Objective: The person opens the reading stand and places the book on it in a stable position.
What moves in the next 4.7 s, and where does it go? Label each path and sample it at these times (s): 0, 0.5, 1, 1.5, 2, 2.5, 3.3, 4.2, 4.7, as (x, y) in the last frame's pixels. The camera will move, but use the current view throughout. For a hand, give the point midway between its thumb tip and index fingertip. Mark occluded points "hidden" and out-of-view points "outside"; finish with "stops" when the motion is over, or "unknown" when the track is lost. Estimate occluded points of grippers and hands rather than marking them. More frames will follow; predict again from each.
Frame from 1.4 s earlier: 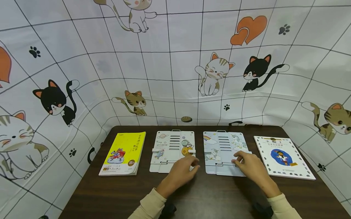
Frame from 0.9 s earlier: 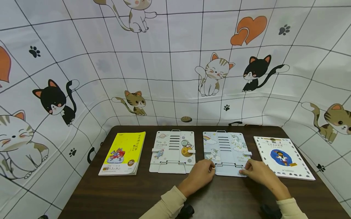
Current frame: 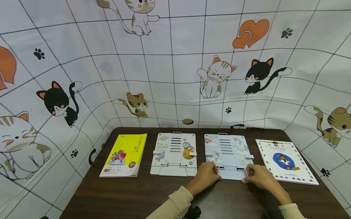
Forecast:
light blue unicorn reading stand: (227, 155) (227, 155) (227, 155) (227, 155) (228, 153) (232, 149) (232, 151) (218, 152) (216, 152)
left hand: (217, 176) (218, 176) (211, 161) (204, 146) (206, 144) (208, 140) (210, 136) (209, 127) (207, 127)
right hand: (242, 177) (242, 177) (248, 163) (247, 148) (246, 146) (251, 147) (251, 152) (217, 166) (215, 169)

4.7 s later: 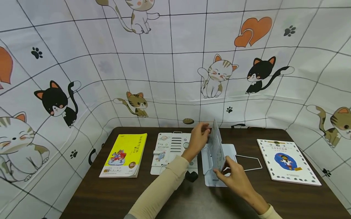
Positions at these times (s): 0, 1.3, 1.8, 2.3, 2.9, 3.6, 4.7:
light blue unicorn reading stand: (217, 152) (218, 151) (221, 151) (227, 150) (228, 149) stops
left hand: (208, 127) (218, 162) (216, 159) (208, 147) (207, 139) (207, 136) (206, 136)
right hand: (216, 169) (211, 124) (222, 124) (240, 128) (249, 135) (246, 150) (231, 203)

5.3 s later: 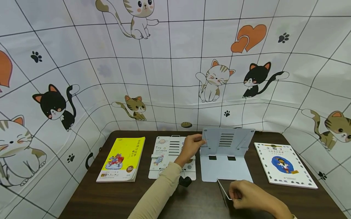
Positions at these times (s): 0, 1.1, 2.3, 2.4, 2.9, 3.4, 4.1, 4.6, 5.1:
light blue unicorn reading stand: (226, 150) (226, 151) (227, 156) (227, 156) (226, 156) (227, 156) (227, 157) (226, 154) (226, 152)
left hand: (204, 139) (204, 141) (205, 150) (205, 150) (204, 149) (203, 150) (208, 157) (222, 166) (234, 169)
right hand: (231, 199) (231, 168) (230, 168) (230, 168) (250, 154) (254, 150) (246, 135) (234, 126) (222, 126)

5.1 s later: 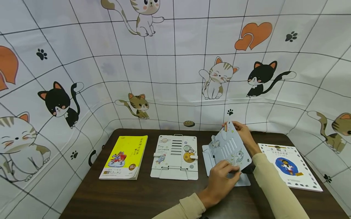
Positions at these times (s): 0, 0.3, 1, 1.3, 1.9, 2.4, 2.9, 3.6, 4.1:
light blue unicorn reading stand: (229, 152) (229, 151) (230, 154) (229, 154) (230, 154) (230, 155) (231, 151) (226, 141) (226, 141)
left hand: (237, 169) (235, 163) (219, 133) (219, 130) (219, 131) (215, 132) (208, 133) (203, 134) (203, 133)
right hand: (225, 125) (228, 125) (244, 157) (239, 171) (235, 171) (241, 170) (252, 158) (246, 135) (248, 135)

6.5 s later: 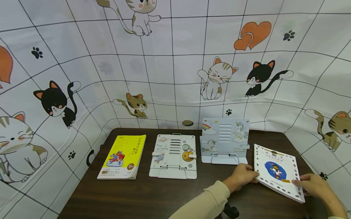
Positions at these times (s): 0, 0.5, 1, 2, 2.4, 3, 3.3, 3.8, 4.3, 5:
white book with blue circle illustration: (276, 172) (276, 170) (278, 167) (256, 149) (245, 142) (234, 131) (231, 127) (228, 125) (227, 128) (225, 135)
left hand: (254, 172) (254, 175) (251, 170) (234, 149) (224, 143) (213, 131) (211, 128) (209, 126) (208, 129) (206, 135)

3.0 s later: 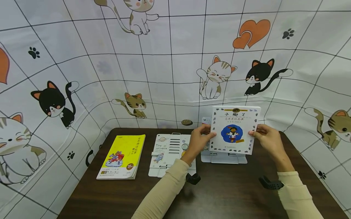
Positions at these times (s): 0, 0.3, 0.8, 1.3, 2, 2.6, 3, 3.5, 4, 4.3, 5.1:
white book with blue circle illustration: (233, 131) (230, 126) (227, 124) (226, 128) (225, 135) (225, 137) stops
left hand: (213, 130) (210, 127) (208, 125) (208, 128) (205, 134) (205, 137) (204, 136) (182, 136) (165, 153) (160, 167) (159, 174)
right hand: (247, 129) (244, 125) (244, 123) (242, 127) (241, 132) (241, 134) (242, 133) (222, 139) (190, 158) (184, 169) (182, 174)

